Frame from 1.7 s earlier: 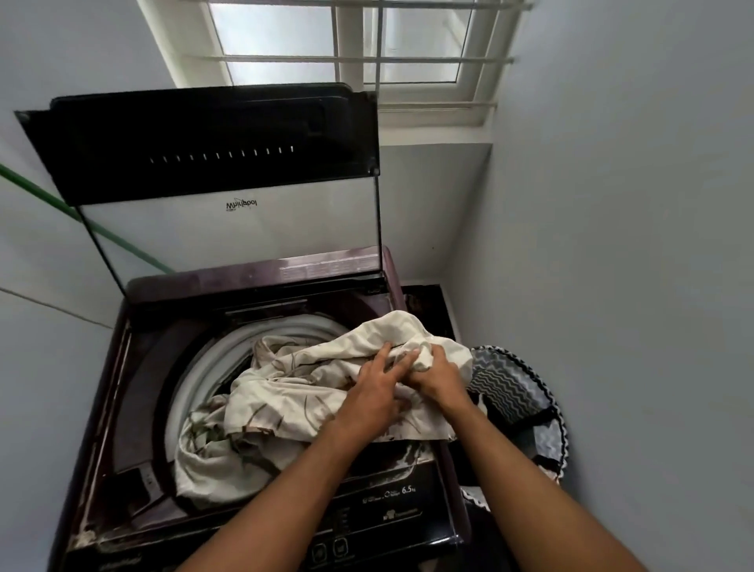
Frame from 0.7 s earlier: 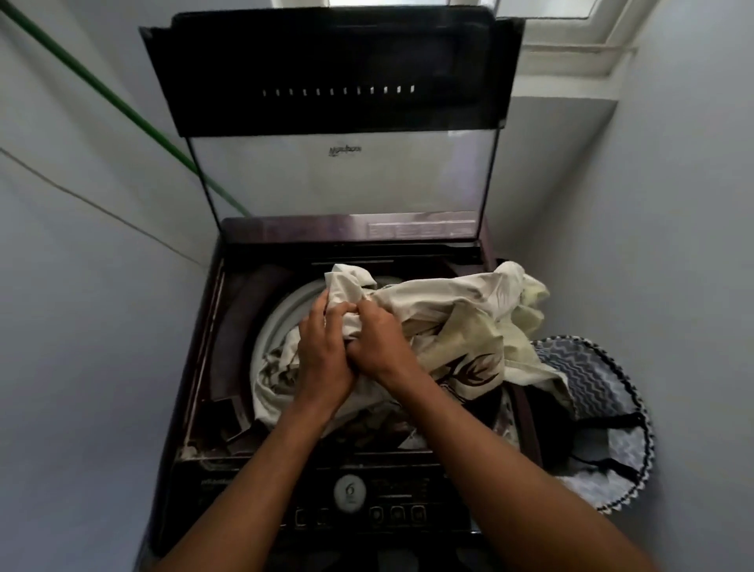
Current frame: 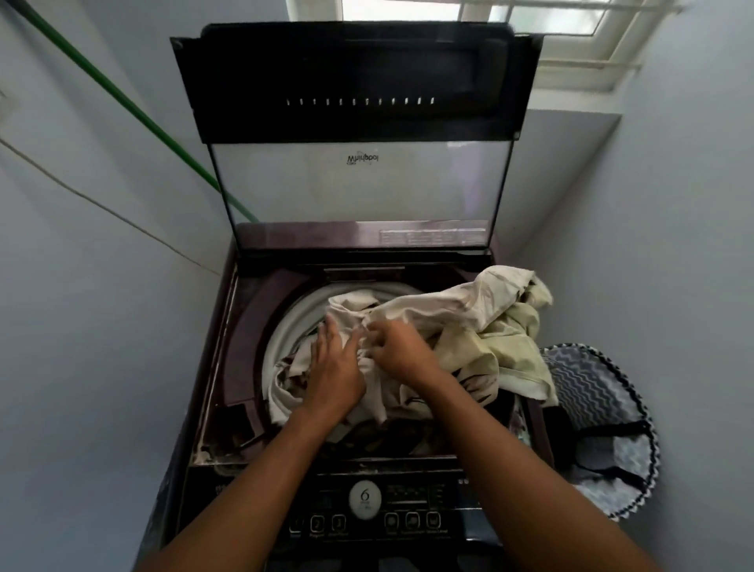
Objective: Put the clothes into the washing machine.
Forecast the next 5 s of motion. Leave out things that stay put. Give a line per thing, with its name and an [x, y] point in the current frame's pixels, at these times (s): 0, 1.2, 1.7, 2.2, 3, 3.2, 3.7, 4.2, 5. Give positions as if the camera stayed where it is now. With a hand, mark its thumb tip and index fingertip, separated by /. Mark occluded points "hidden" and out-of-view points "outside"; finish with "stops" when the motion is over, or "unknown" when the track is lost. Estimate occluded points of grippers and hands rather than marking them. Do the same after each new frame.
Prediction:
cream patterned sheet: [412, 336] [411, 352] [371, 358] [370, 357] [369, 349] [368, 346] [369, 361] [365, 357] [379, 375]
left hand: [349, 369]/[355, 323] [449, 340]/[449, 312] [379, 383]/[357, 332] [384, 377]/[374, 334] [387, 354]/[377, 321] [375, 360]/[357, 320] [375, 428]/[364, 357] [360, 365]/[352, 337] [442, 325]/[440, 309]
right hand: [375, 347]/[365, 335] [449, 325]/[443, 310] [374, 381]/[390, 335] [389, 380]/[407, 337] [381, 366]/[401, 338] [365, 375]/[403, 347] [390, 392]/[407, 378] [388, 380]/[422, 349] [473, 324]/[473, 320]

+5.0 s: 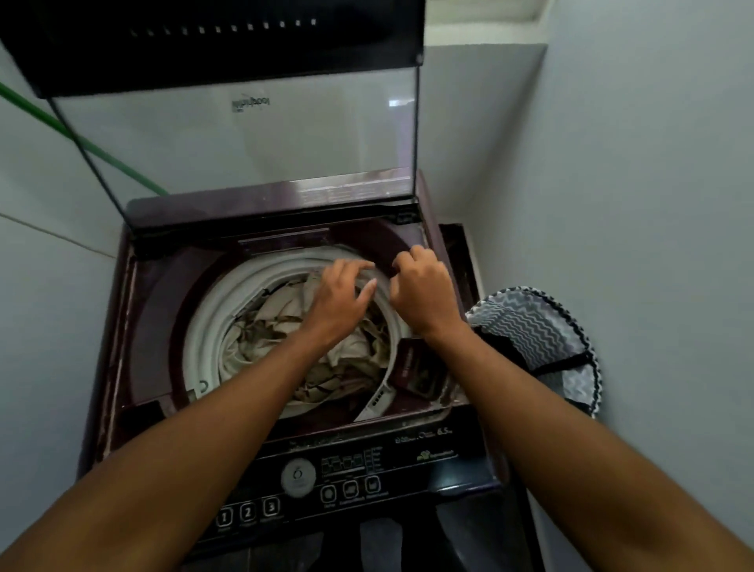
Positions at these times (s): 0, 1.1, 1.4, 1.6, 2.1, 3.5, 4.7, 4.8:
navy blue cloth: [507, 351] [507, 351] [496, 370] [494, 371] [520, 353] [344, 273] [357, 299] [359, 297]
left hand: [371, 284]/[369, 268] [501, 346]/[497, 336] [486, 357]/[489, 340] [487, 357]/[488, 340] [514, 360]/[503, 323] [263, 241]/[246, 211] [436, 353]/[456, 258] [435, 355]/[456, 259]
right hand: [401, 278]/[403, 274] [512, 369]/[516, 373] [506, 360]/[523, 355] [504, 363]/[517, 362] [528, 332]/[519, 334] [242, 185]/[254, 205] [448, 270]/[454, 273] [448, 269]/[458, 275]

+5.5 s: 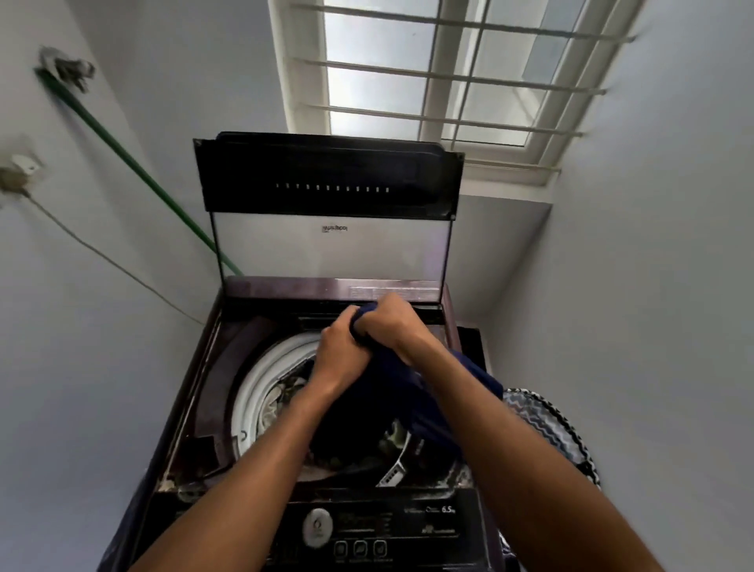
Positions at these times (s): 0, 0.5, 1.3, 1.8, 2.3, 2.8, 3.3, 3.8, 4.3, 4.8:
navy blue cloth: [389, 389] [393, 394] [384, 389] [390, 386] [382, 394] [405, 385] [384, 400] [373, 393] [395, 387] [404, 382]
left hand: [371, 340]/[371, 322] [330, 407]/[327, 370] [454, 427]/[466, 364] [452, 411]/[470, 362] [447, 409]/[447, 392] [352, 365]/[360, 351] [328, 399]/[334, 384] [420, 388]/[429, 370] [452, 398]/[474, 368] [463, 401]/[480, 371]
right hand: [363, 326]/[365, 332] [325, 399]/[329, 384] [434, 393]/[471, 378] [438, 393]/[468, 386] [462, 391]/[467, 386] [370, 364]/[371, 354] [327, 403]/[336, 387] [419, 386]/[459, 349] [452, 390]/[469, 378] [472, 376]/[475, 385]

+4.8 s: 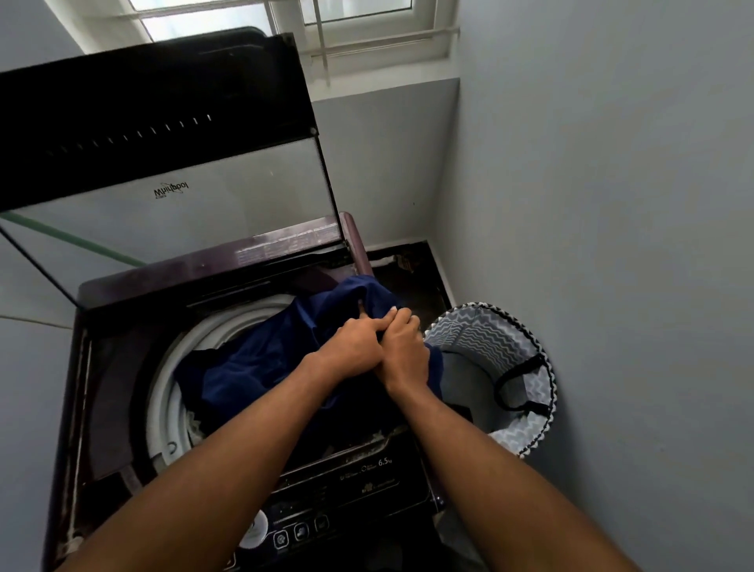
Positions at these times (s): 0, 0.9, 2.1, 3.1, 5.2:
navy blue cloth: [300, 354] [278, 350] [259, 386] [250, 393] [250, 393]
left hand: [385, 344]/[398, 305] [245, 366]/[246, 320] [260, 433]/[267, 390] [310, 343]/[317, 329] [439, 399]/[436, 381]
right hand: [390, 314]/[398, 321] [255, 341]/[261, 332] [277, 409]/[270, 381] [323, 339]/[332, 338] [443, 389]/[445, 393]

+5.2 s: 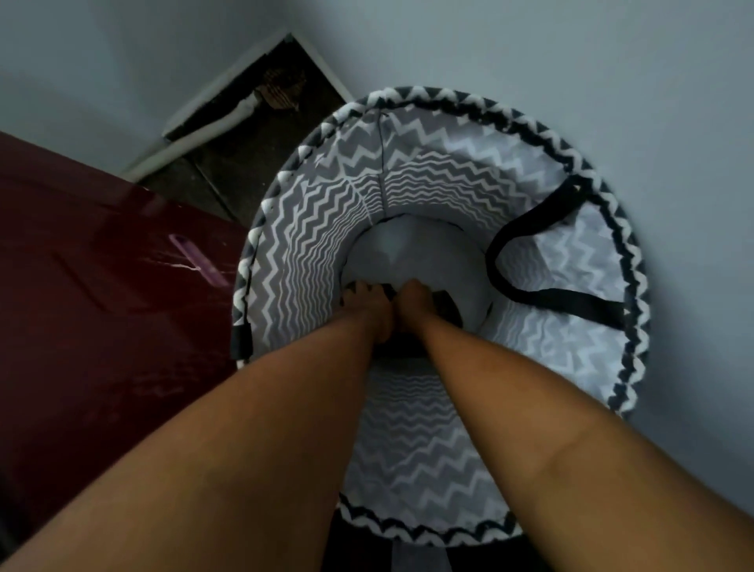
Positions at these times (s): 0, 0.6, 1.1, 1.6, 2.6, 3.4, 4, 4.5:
olive green garment: [406, 324] [388, 263] hidden hidden outside outside outside outside
left hand: [387, 318]/[376, 285] [374, 231]/[364, 226] unknown
right hand: [390, 295]/[398, 297] [375, 173]/[378, 163] unknown

